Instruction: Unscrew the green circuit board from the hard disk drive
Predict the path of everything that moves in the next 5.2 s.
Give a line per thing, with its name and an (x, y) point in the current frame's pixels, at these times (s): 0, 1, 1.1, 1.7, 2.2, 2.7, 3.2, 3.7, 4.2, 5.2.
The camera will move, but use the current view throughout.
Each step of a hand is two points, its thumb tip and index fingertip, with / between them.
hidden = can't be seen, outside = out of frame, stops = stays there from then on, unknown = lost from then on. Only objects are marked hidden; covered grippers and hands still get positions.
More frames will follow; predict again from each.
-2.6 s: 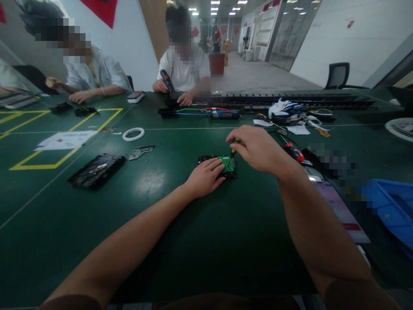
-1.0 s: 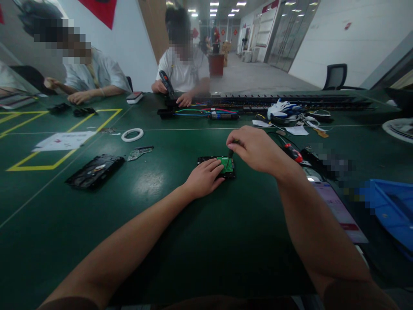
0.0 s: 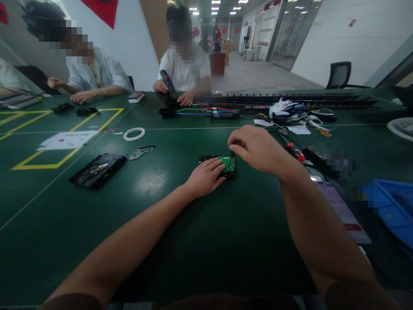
right hand: (234, 145)/(229, 147) (233, 144)/(229, 145) (232, 144)/(229, 147) (232, 145)/(229, 146) (239, 144)/(231, 143) (234, 143)/(230, 144) (233, 143)/(230, 145) (234, 140)/(230, 145) (236, 141)/(235, 141) (237, 142)/(232, 143)

